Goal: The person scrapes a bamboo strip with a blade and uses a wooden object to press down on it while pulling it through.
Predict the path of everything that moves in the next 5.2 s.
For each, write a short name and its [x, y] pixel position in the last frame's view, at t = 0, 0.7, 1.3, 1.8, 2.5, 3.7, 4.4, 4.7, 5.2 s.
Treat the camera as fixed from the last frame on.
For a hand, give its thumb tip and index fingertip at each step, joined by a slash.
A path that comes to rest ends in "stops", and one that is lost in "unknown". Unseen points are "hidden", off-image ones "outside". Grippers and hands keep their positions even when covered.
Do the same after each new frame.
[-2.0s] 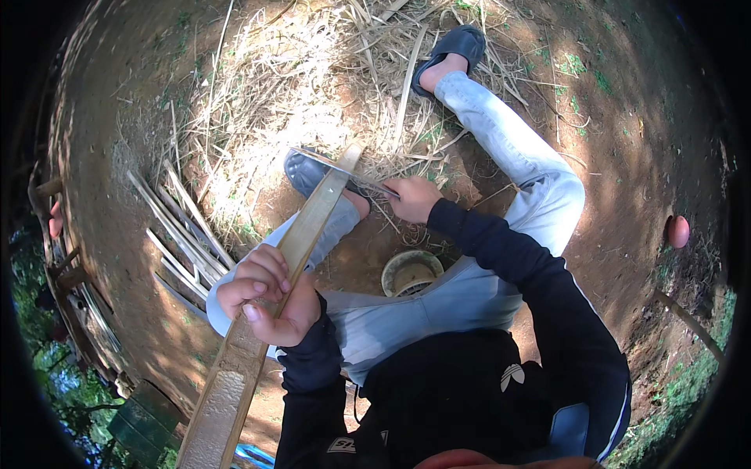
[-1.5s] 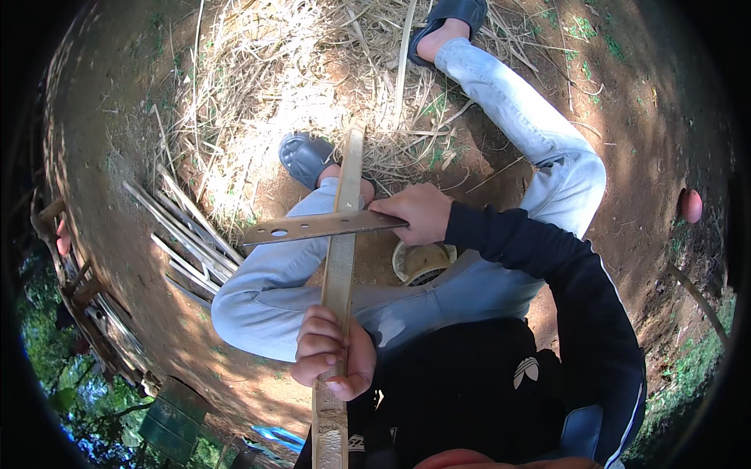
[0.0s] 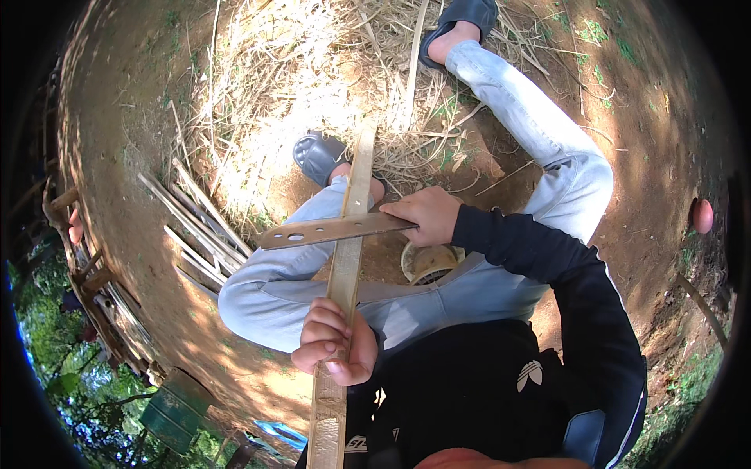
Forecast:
long flat bamboo strip: [343, 281] [336, 292] [354, 284] [352, 286] [354, 284] [349, 285] [341, 284] [355, 276] [359, 276]
machete with holes in blade: [358, 226] [354, 251] [361, 196] [356, 236] [360, 205] [370, 181] [372, 162] [391, 141] [375, 153]
left hand: [333, 366]/[328, 349] [321, 361]/[320, 347] [350, 360]/[346, 348] [351, 358]/[345, 347] [350, 359]/[345, 348] [344, 357]/[338, 347] [341, 357]/[336, 347] [355, 352]/[347, 341] [366, 355]/[356, 341]
right hand: [407, 234]/[384, 208] [406, 253]/[377, 223] [414, 226]/[401, 195] [412, 238]/[398, 222] [407, 212]/[394, 193] [406, 192]/[406, 183] [409, 177]/[408, 167] [419, 164]/[421, 159] [407, 172]/[411, 167]

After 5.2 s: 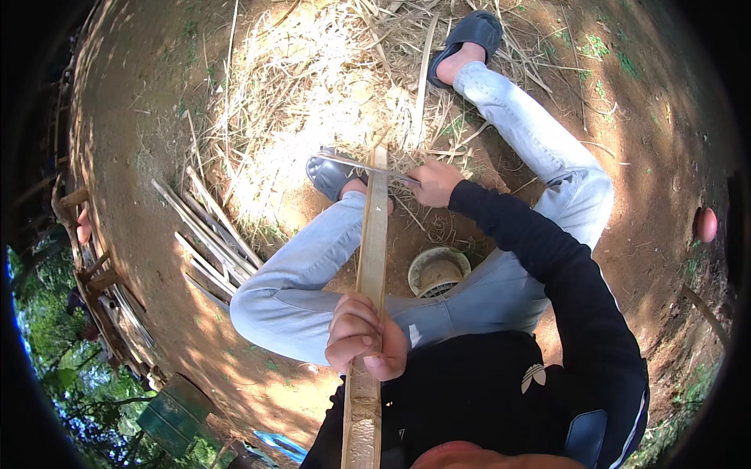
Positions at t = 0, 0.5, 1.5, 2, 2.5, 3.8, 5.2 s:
long flat bamboo strip: [371, 284] [334, 285] [154, 254] [151, 248] [166, 302] [359, 316] [354, 294]
machete with holes in blade: [385, 171] [378, 175] [437, 144] [442, 147] [439, 150] [370, 247] [361, 255]
left hand: [375, 359]/[365, 346] [300, 354]/[306, 338] [176, 259]/[184, 226] [151, 270]/[148, 205] [147, 320]/[143, 268] outside outside
right hand: [416, 189]/[419, 185] [408, 185]/[412, 182] [449, 163]/[459, 169] [453, 164]/[463, 168] [449, 168]/[460, 171] [415, 260]/[405, 241] [413, 250]/[405, 233]

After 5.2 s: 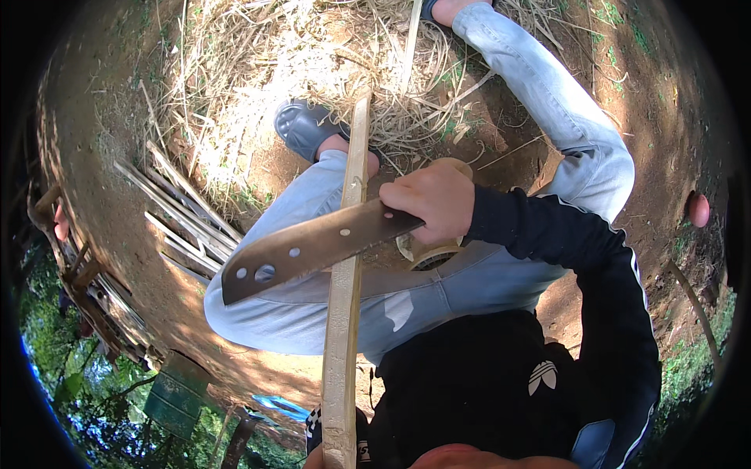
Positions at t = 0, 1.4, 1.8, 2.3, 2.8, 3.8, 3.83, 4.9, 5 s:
long flat bamboo strip: [344, 287] [350, 289] [358, 287] [345, 294] [342, 291] [343, 290] [340, 289] [154, 318] [155, 329]
machete with holes in blade: [346, 232] [349, 233] [363, 155] [351, 201] [365, 136] [379, 110] [377, 118] [430, 102] [429, 103]
left hand: outside outside outside outside outside outside outside [109, 401]/[105, 391] [115, 399]/[109, 385]
right hand: [409, 223]/[399, 203] [411, 205]/[400, 189] [413, 174]/[406, 158] [409, 179]/[404, 165] [414, 154]/[406, 137] [425, 124]/[421, 112] [420, 130]/[416, 118] [441, 118]/[445, 117] [440, 120]/[444, 117]

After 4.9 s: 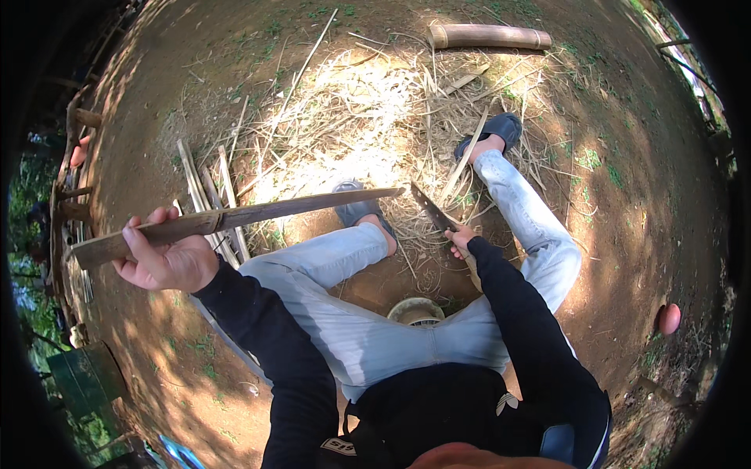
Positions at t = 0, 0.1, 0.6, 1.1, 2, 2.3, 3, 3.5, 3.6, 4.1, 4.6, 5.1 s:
long flat bamboo strip: [241, 216] [226, 227] [209, 261] [217, 225] [247, 205] [246, 204] [238, 210] [253, 212] [262, 209] [289, 244] [235, 278] [213, 279]
left hand: [125, 231]/[118, 230] [121, 244]/[121, 235] [130, 298]/[139, 243] [176, 225]/[167, 215] [265, 196]/[262, 194] [266, 194]/[269, 192] [286, 199]/[279, 194] [204, 237]/[197, 227] [200, 241]/[194, 230] [186, 255]/[199, 245] [174, 281]/[196, 254] [176, 287]/[199, 265]

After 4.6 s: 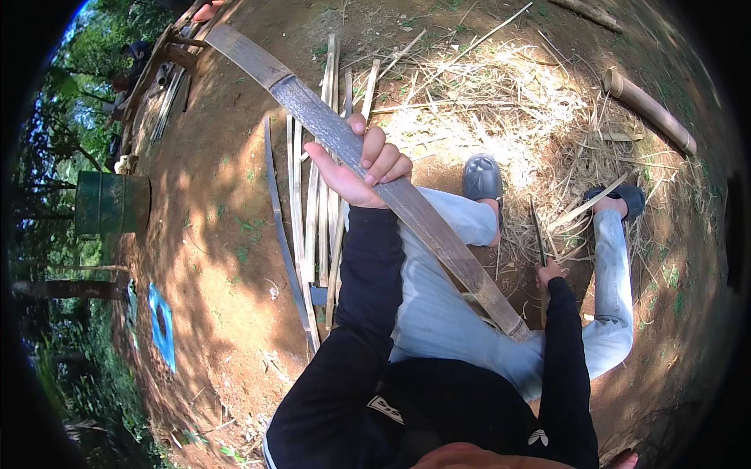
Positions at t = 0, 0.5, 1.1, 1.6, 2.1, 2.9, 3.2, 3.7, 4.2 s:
long flat bamboo strip: [381, 178] [363, 165] [438, 230] [429, 211] [539, 232] [546, 258] [533, 239] [522, 239] [535, 233]
machete with holes in blade: [540, 244] [541, 245] [538, 243] [534, 240] [577, 212] [544, 228] [523, 224] [529, 216] [522, 226]
left hand: [304, 144]/[356, 130] [308, 151]/[359, 142] [288, 149]/[313, 134] [281, 151]/[305, 129] [439, 296]/[531, 240] [532, 353]/[512, 348] [534, 332]/[502, 332] [517, 311]/[472, 321] [559, 308]/[523, 314]
right hand: [536, 264]/[540, 263] [536, 263]/[540, 262] [530, 260]/[537, 264] [531, 262]/[536, 268] [571, 232]/[564, 243] [552, 252]/[549, 247] [543, 254]/[544, 237] [548, 260]/[548, 231] [547, 268]/[543, 237]

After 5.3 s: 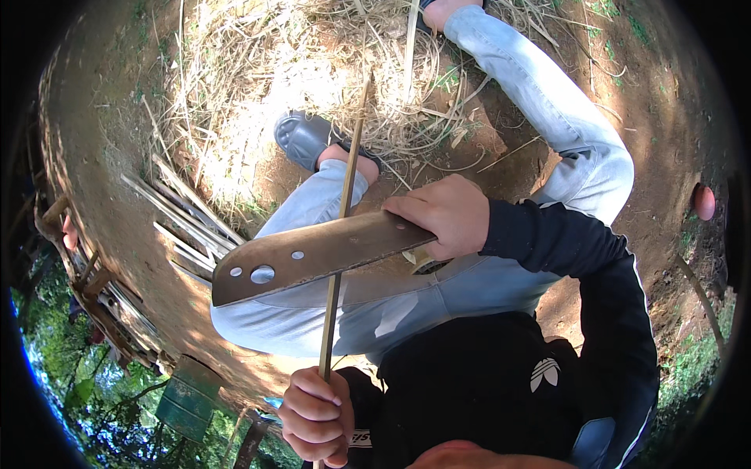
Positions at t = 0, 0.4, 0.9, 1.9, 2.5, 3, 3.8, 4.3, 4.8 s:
long flat bamboo strip: [334, 281] [343, 290] [349, 279] [346, 278] [338, 269] [335, 271] [329, 264] [331, 264] [335, 259]
machete with holes in blade: [346, 244] [351, 195] [347, 207] [363, 136] [354, 151] [362, 130] [347, 165] [360, 129] [370, 119]
left hand: [342, 462]/[334, 438] [364, 457]/[351, 429] [367, 461]/[355, 435] [360, 460]/[348, 433] [348, 461]/[339, 435] [343, 458]/[336, 433] [331, 456]/[325, 437] [335, 455]/[329, 431] [327, 447]/[327, 437]
right hand: [422, 223]/[398, 198] [425, 218]/[399, 189] [417, 206]/[392, 178] [412, 164]/[410, 152] [412, 176]/[407, 164] [414, 162]/[404, 146] [408, 154]/[402, 147] [415, 148]/[411, 138] [417, 137]/[412, 128]

